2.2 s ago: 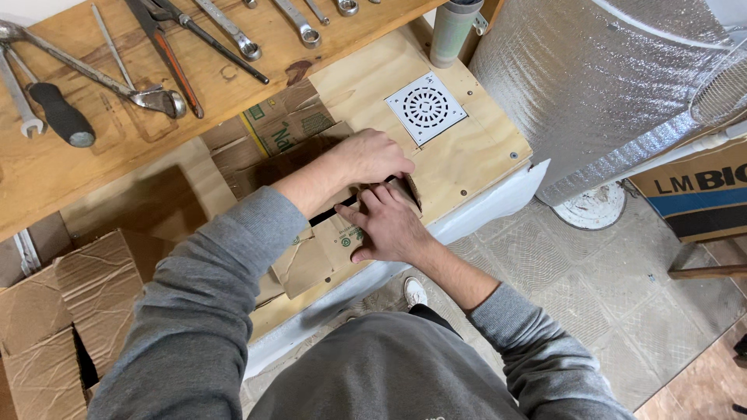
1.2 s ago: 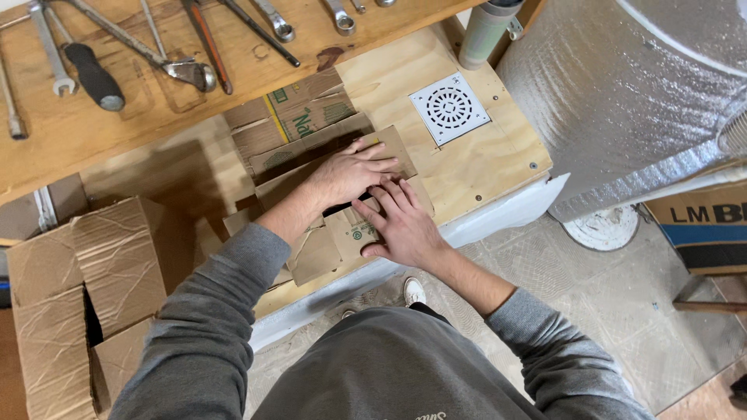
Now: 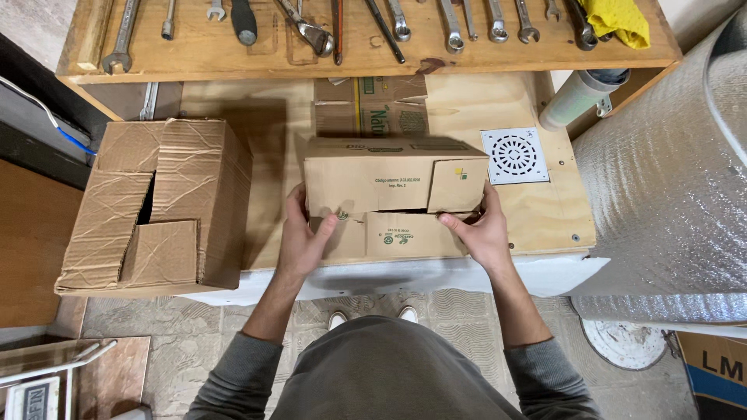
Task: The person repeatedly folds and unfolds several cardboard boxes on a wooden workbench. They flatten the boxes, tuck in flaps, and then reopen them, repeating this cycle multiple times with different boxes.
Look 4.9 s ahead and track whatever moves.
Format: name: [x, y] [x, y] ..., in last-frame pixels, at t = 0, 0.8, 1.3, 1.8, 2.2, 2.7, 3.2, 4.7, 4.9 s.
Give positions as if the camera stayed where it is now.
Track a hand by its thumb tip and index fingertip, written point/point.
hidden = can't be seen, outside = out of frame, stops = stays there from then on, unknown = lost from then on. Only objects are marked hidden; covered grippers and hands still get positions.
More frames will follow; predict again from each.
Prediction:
Cada Día mayonnaise cardboard box: [393, 196] [389, 177] [388, 192] [375, 196] [369, 199] [380, 216] [379, 204] [375, 183] [375, 183]
left hand: [331, 215]/[307, 192] [328, 202]/[297, 184] [341, 247]/[314, 211] [258, 204]/[261, 176] [345, 226]/[352, 217] [346, 272]/[336, 231] [323, 253]/[334, 240] [313, 226]/[279, 225] [310, 228]/[269, 224]
right hand: [443, 216]/[479, 186] [470, 179]/[472, 168] [438, 232]/[462, 197] [472, 192]/[473, 169] [392, 199]/[385, 175] [432, 190]/[433, 152] [432, 127]/[447, 127] [433, 136]/[433, 147] [433, 138]/[433, 148]

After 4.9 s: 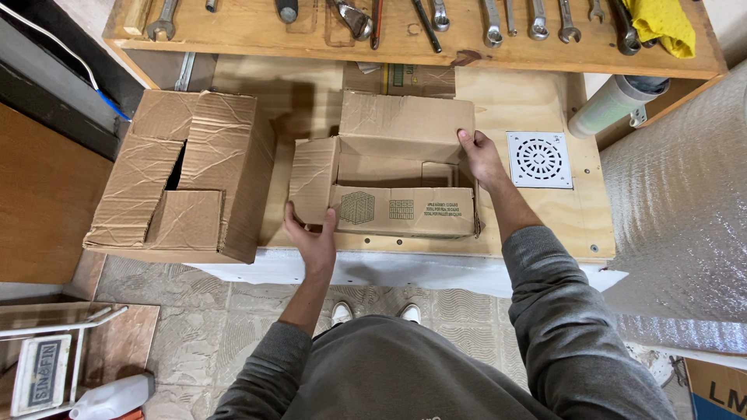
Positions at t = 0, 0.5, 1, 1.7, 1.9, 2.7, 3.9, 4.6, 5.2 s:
Cada Día mayonnaise cardboard box: [399, 173] [402, 172] [408, 171] [408, 172] [410, 180] [413, 182] [404, 199] [409, 187] [410, 185]
left hand: [332, 211]/[292, 203] [337, 214]/[308, 195] [386, 233]/[380, 204] [386, 232]/[381, 207] [385, 231]/[382, 204] [413, 189]/[412, 174] [481, 186]/[483, 187] [433, 177]/[454, 180] [375, 223]/[348, 180]
right hand: [462, 133]/[461, 144] [463, 132]/[462, 144] [463, 133]/[464, 147] [444, 132]/[454, 110] [433, 160]/[438, 140] [393, 229]/[409, 194] [396, 244]/[420, 194] [394, 234]/[420, 188] [437, 238]/[473, 195]

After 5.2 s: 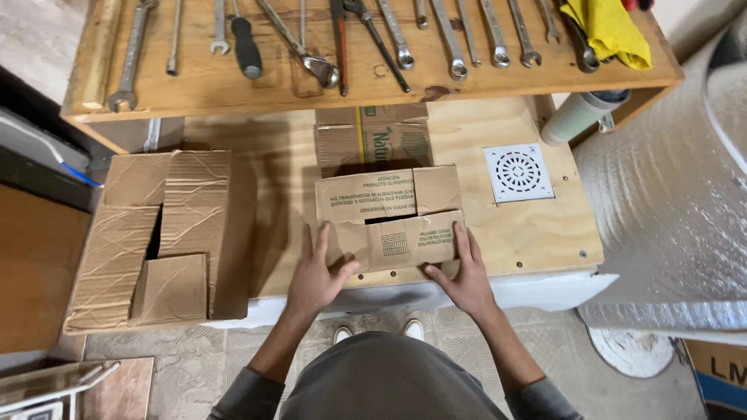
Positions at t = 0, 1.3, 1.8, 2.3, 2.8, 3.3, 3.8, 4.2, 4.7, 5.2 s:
Cada Día mayonnaise cardboard box: [391, 219] [122, 243] [118, 227] stops
Natura cardboard box with yellow stripe: [373, 138] [373, 138] [373, 138] [375, 169] [387, 169] [397, 197] [386, 211] stops
left hand: [360, 263]/[328, 222] [184, 322]/[141, 310] [204, 308]/[165, 299] [336, 256]/[321, 230] [344, 228]/[326, 211] [347, 225]/[308, 205] [318, 229]/[304, 204] [364, 280]/[360, 239] [358, 255]/[340, 243] [361, 223]/[354, 199]
right hand: [424, 270]/[455, 222] [182, 188]/[154, 157] [237, 199]/[225, 166] [402, 205]/[413, 191] [436, 228]/[439, 222] [373, 279]/[379, 279] [429, 255]/[435, 233] [434, 260]/[438, 227] [439, 239]/[444, 231] [432, 216]/[441, 202]

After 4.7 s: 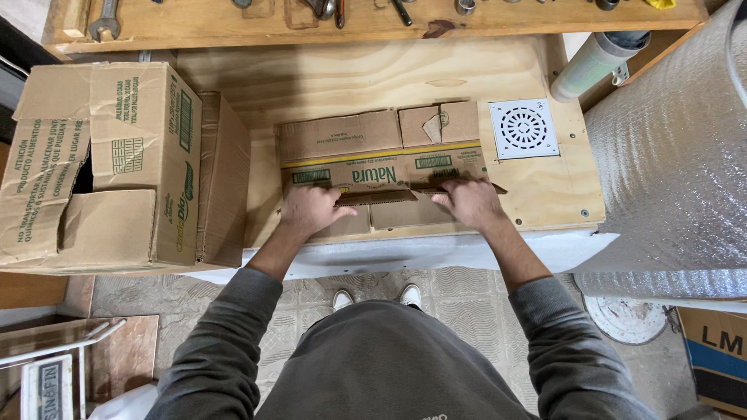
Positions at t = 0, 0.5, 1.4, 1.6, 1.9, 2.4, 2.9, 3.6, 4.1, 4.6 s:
Natura cardboard box with yellow stripe: [383, 169] [380, 168] [381, 162] [384, 158] [389, 156] [391, 147] [408, 159] [392, 177] stops
left hand: [352, 213]/[335, 202] [356, 181]/[349, 156] [354, 178]/[347, 151] [353, 165]/[345, 149] [355, 150]/[348, 142] [363, 132]/[350, 131] [407, 127]/[393, 118] [383, 148]/[393, 124] [335, 189]/[340, 184] [342, 237]/[326, 193]
right hand: [435, 198]/[441, 191] [429, 175]/[439, 160] [414, 174]/[427, 157] [402, 189]/[414, 158] [388, 198]/[402, 168] [383, 194]/[399, 187] [347, 219]/[361, 215] [422, 158]/[433, 121] [445, 131]/[437, 119] [455, 124]/[438, 120]

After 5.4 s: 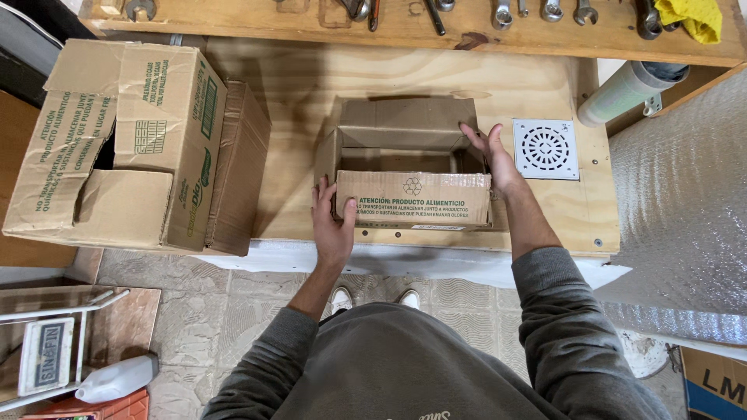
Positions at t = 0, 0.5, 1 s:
left hand: [353, 201]/[337, 185] [343, 205]/[302, 189] [341, 201]/[323, 180]
right hand: [499, 126]/[470, 124] [460, 139]/[460, 125] [463, 138]/[463, 126]

